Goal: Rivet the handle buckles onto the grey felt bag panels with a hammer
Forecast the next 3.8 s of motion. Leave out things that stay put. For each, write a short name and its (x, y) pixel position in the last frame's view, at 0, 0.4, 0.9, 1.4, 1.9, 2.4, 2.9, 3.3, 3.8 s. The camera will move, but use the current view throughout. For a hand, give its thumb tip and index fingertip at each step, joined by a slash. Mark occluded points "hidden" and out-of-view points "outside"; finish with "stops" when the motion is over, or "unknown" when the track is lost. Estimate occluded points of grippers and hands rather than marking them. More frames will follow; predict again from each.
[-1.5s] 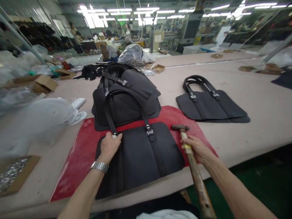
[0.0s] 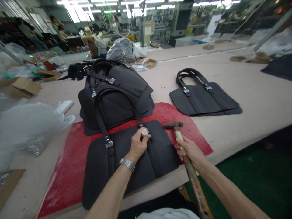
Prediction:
wooden-handled ball-peen hammer: (188, 163) (176, 147) (188, 142) (197, 154) (191, 145) (191, 145) (184, 151) (176, 158) (120, 156)
small white rivet setter: (144, 133) (140, 130) (144, 133) (144, 132) (146, 133) (127, 125) (95, 147) (99, 148) (101, 151)
left hand: (149, 134)/(147, 130) (147, 134)/(146, 130) (148, 135)/(147, 132) (149, 135)/(148, 132) (151, 131)/(149, 129) (136, 133)/(135, 123) (96, 146)/(98, 143) (105, 150)/(103, 145) (106, 152)/(106, 148)
right hand: (176, 138)/(178, 140) (166, 141)/(171, 142) (167, 131)/(175, 135) (175, 137)/(178, 143) (152, 140)/(154, 129) unknown

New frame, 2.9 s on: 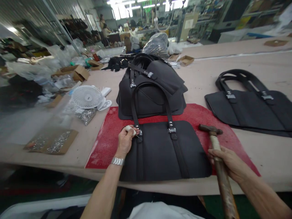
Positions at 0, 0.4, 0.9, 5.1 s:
wooden-handled ball-peen hammer: (223, 160) (214, 164) (168, 142) hidden
small white rivet setter: (131, 130) (134, 132) (136, 134) hidden
left hand: (133, 129)/(132, 127) (139, 134)/(137, 130) (140, 137)/(139, 133) (136, 83)/(131, 87)

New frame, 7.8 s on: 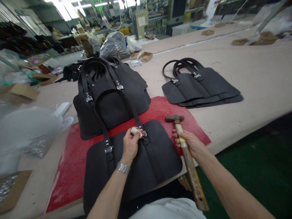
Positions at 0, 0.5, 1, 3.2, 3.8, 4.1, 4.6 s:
wooden-handled ball-peen hammer: (188, 158) (192, 146) (177, 151) hidden (176, 156) (126, 167) (124, 162)
small white rivet setter: (136, 132) (143, 136) (143, 137) (95, 150) (105, 155) stops
left hand: (139, 132)/(138, 129) (147, 139)/(145, 134) (147, 140)/(146, 137) (96, 149)/(98, 145) (108, 155)/(106, 150) (109, 156)/(109, 151) (109, 156)/(109, 152)
right hand: (177, 133)/(175, 131) (172, 136)/(178, 141) (163, 144)/(170, 147) unknown

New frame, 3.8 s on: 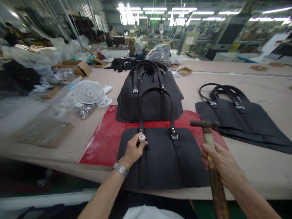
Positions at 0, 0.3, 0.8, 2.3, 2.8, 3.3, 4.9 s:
wooden-handled ball-peen hammer: (214, 170) (177, 154) (178, 149) (269, 177) (269, 177) (269, 177) (238, 160)
small white rivet setter: (142, 139) (142, 139) (142, 139) hidden hidden (188, 96) (130, 117)
grey felt bag panel with handle: (162, 158) (162, 158) (162, 158) (162, 158) (162, 158) (206, 120) (239, 114)
grey felt bag panel with handle: (150, 100) (150, 100) (150, 100) (150, 100) (150, 100) (150, 100) (147, 137)
right hand: (203, 143)/(205, 149) (166, 145)/(171, 148) (163, 143)/(167, 145) unknown

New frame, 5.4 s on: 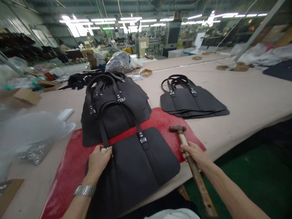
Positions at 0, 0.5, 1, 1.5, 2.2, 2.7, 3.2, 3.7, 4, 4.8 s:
wooden-handled ball-peen hammer: (193, 164) (192, 167) (192, 166) (188, 147) (183, 144) (196, 157) (202, 150) (202, 150) (199, 153) (187, 164)
small white rivet setter: (104, 151) (138, 137) (138, 137) (145, 140) (144, 141) (145, 140) (145, 135) (145, 127) (96, 154) (107, 158)
left hand: (112, 145)/(106, 147) (141, 136)/(139, 134) (142, 138)/(140, 137) (148, 144)/(147, 139) (147, 145)/(146, 141) (149, 143)/(146, 138) unknown
right hand: (181, 145)/(184, 147) (180, 146)/(182, 149) (179, 146)/(182, 148) (174, 139)/(178, 145) (164, 140)/(172, 144) (182, 142)/(185, 149) (150, 149)/(152, 135) (167, 144)/(168, 135) (188, 142)/(195, 144) (175, 144)/(177, 146)

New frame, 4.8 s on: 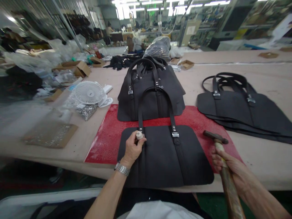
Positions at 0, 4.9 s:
small white rivet setter: (139, 136) (133, 94)
left hand: (144, 138)/(141, 134) (139, 95)/(135, 98)

